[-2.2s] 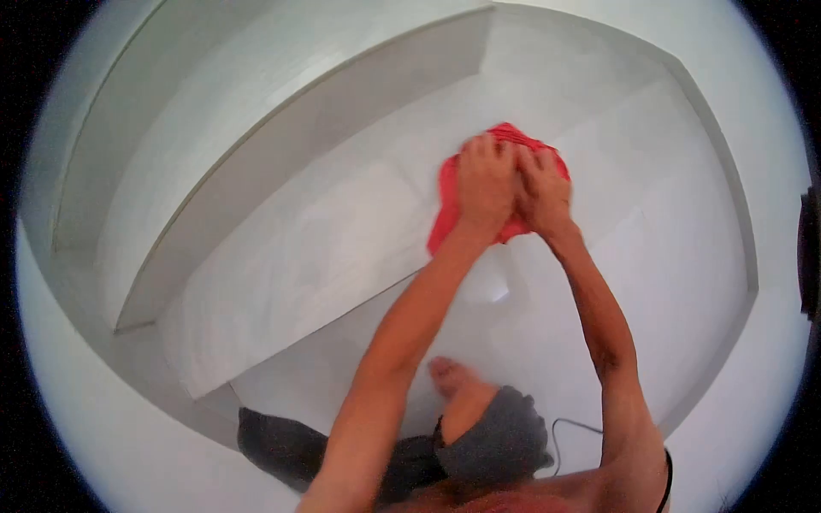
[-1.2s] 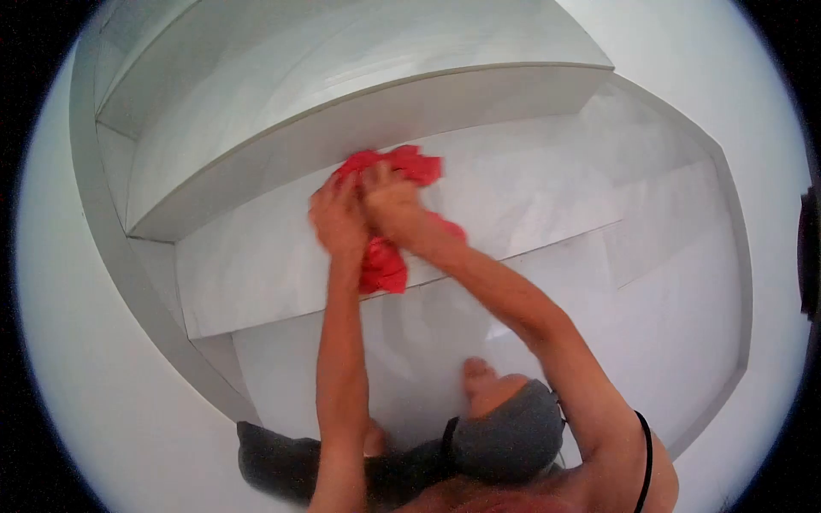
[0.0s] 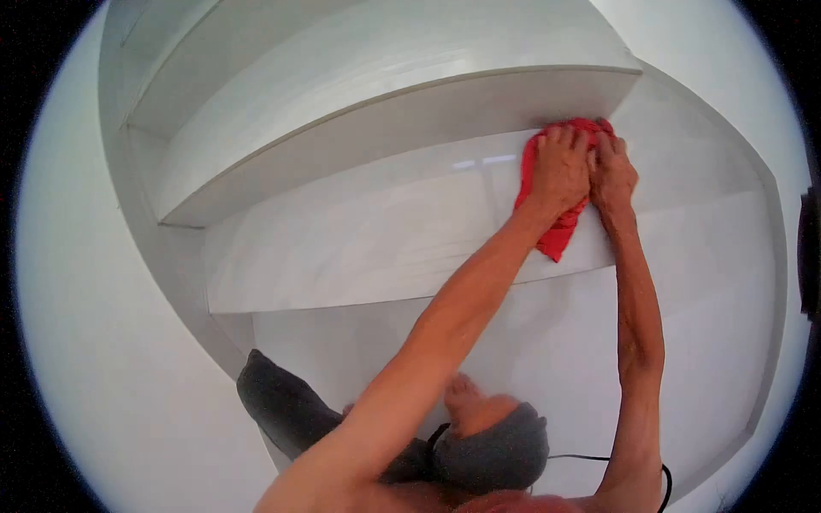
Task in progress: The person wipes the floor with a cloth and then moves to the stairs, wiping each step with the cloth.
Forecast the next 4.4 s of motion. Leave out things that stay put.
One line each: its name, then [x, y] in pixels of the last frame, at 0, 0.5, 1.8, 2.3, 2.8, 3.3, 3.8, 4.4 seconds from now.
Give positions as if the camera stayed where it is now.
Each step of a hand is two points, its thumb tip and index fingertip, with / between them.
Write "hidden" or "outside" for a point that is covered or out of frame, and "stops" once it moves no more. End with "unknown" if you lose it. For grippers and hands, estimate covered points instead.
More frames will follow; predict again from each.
red cloth: [566, 177] [561, 190] [244, 236] [237, 225] [266, 283] [235, 231] [234, 281] [230, 273]
left hand: [589, 155]/[581, 139] [569, 187]/[573, 161] [228, 228]/[224, 211] [221, 218]/[212, 205] [270, 290]/[252, 267] [218, 228]/[212, 221] [229, 275]/[216, 268] [214, 265]/[205, 253]
right hand: [589, 150]/[596, 134] [581, 172]/[592, 162] [244, 224]/[240, 208] [230, 209]/[226, 198] [273, 278]/[258, 264] [228, 216]/[225, 207] [224, 255]/[227, 242] [222, 233]/[224, 228]

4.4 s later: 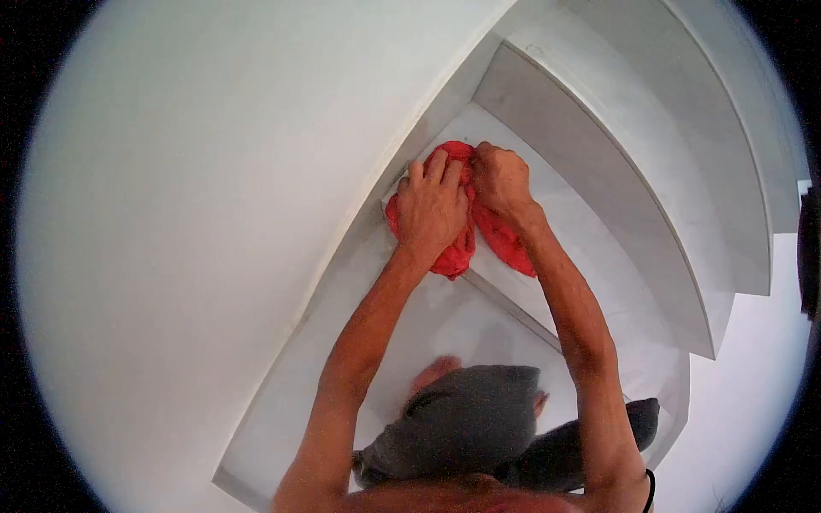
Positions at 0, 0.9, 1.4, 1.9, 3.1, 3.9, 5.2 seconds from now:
red cloth: [458, 212] [467, 205] [471, 220] [465, 197] [479, 270] [462, 266] [478, 260]
left hand: [458, 190]/[456, 166] [462, 193]/[448, 169] [478, 218]/[466, 200] [477, 193]/[463, 178] [484, 274]/[470, 260] [451, 264]/[434, 248] [468, 260]/[451, 243]
right hand: [479, 165]/[483, 162] [492, 160]/[496, 159] [472, 160]/[479, 157] [470, 123]/[476, 126] [474, 220]/[480, 213] [435, 216]/[444, 211] [445, 216]/[453, 209]

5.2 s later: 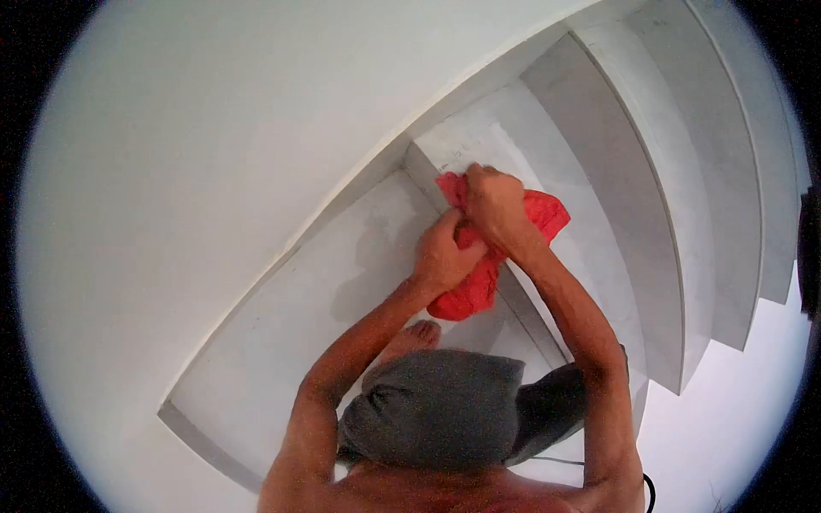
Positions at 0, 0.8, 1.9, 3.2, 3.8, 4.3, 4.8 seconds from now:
red cloth: [490, 241] [550, 222] [554, 189] [589, 309] [515, 185] [540, 204] [587, 279]
left hand: [482, 239]/[467, 218] [571, 216]/[581, 191] [559, 180]/[571, 156] [590, 317]/[606, 304] [506, 167]/[517, 147] [541, 201]/[554, 177] [589, 285]/[603, 274]
right hand: [467, 189]/[475, 184] [580, 210]/[576, 215] [562, 172]/[574, 166] [595, 309]/[600, 313] [507, 167]/[526, 157] [542, 197]/[559, 188] [594, 285]/[598, 284]

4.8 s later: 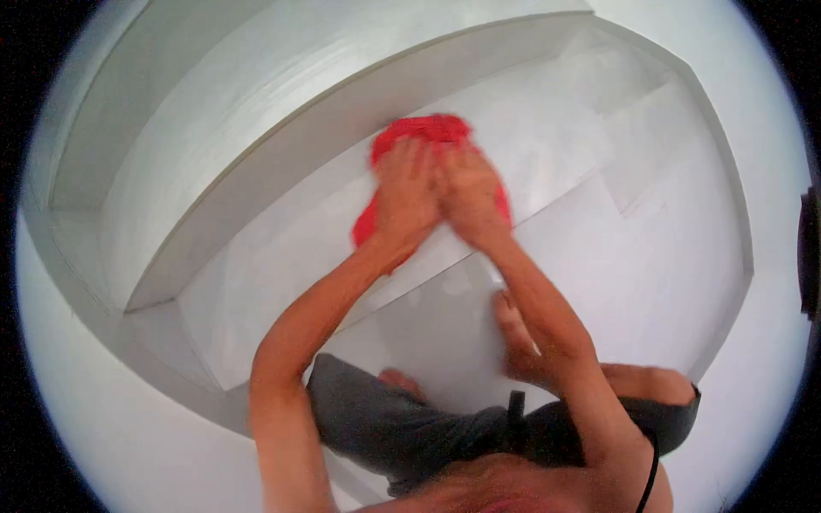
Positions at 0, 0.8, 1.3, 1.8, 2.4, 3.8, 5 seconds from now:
red cloth: [430, 183] [527, 197] [639, 362] [442, 318] [596, 153] [638, 133] [688, 89]
left hand: [442, 179]/[428, 147] [537, 208]/[526, 174] [627, 387]/[626, 383] [440, 344]/[381, 319] [594, 150]/[591, 112] [640, 143]/[633, 110] [690, 81]/[684, 60]
right hand: [441, 171]/[444, 161] [529, 185]/[537, 161] [632, 376]/[639, 362] [414, 335]/[400, 296] [592, 140]/[592, 112] [636, 146]/[633, 115] [681, 87]/[679, 68]

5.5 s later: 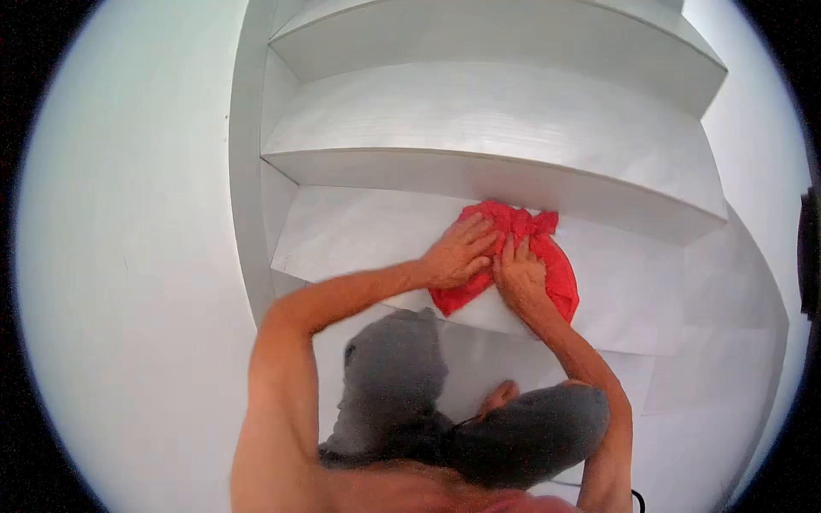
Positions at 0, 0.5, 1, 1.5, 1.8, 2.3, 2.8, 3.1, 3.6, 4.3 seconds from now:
red cloth: [507, 256] [481, 245] [355, 229] [290, 166] [343, 141] [295, 143] [295, 131] [310, 130] [325, 129] [289, 128]
left hand: [486, 262]/[493, 232] [474, 254]/[479, 229] [338, 231]/[333, 218] [284, 175]/[279, 165] [335, 135]/[333, 123] [282, 141]/[282, 131] [285, 133]/[284, 125] [302, 134]/[302, 123] [323, 131]/[324, 118] [281, 129]/[287, 118]
right hand: [499, 261]/[509, 235] [488, 258]/[494, 231] [359, 237]/[353, 216] [302, 175]/[296, 155] [357, 145]/[355, 123] [297, 143]/[297, 131] [297, 142]/[297, 132] [309, 143]/[313, 129] [328, 147]/[332, 127] [288, 128]/[293, 119]

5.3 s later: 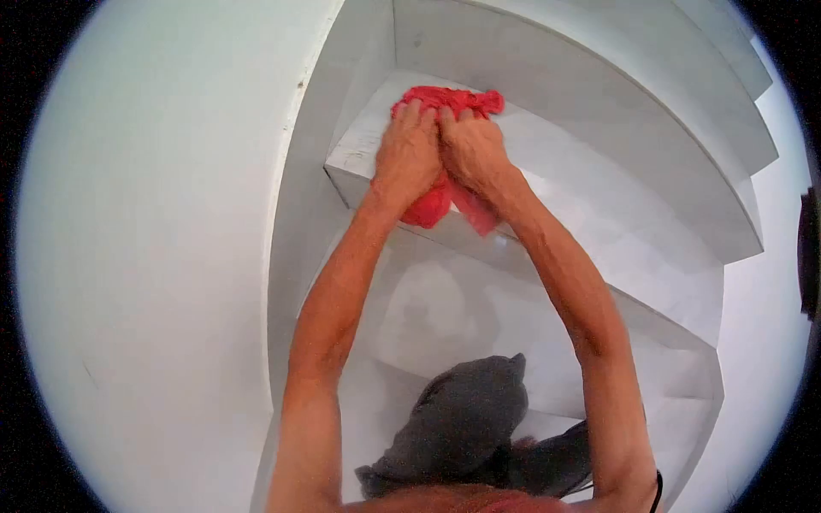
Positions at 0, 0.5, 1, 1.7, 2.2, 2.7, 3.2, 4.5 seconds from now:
red cloth: [445, 150] [727, 295] [732, 305] [750, 338] [750, 345] [741, 324] [727, 312] [749, 357]
left hand: [464, 135]/[455, 112] [735, 285]/[732, 270] [737, 292]/[736, 279] [756, 333]/[755, 327] [753, 342]/[755, 334] [745, 319]/[746, 310] [732, 308]/[730, 292] [752, 359]/[753, 352]
right hand: [478, 141]/[480, 126] [733, 291]/[734, 282] [741, 304]/[742, 295] [756, 336]/[758, 330] [755, 343]/[756, 340] [745, 320]/[747, 313] [730, 313]/[732, 303] [752, 361]/[754, 356]

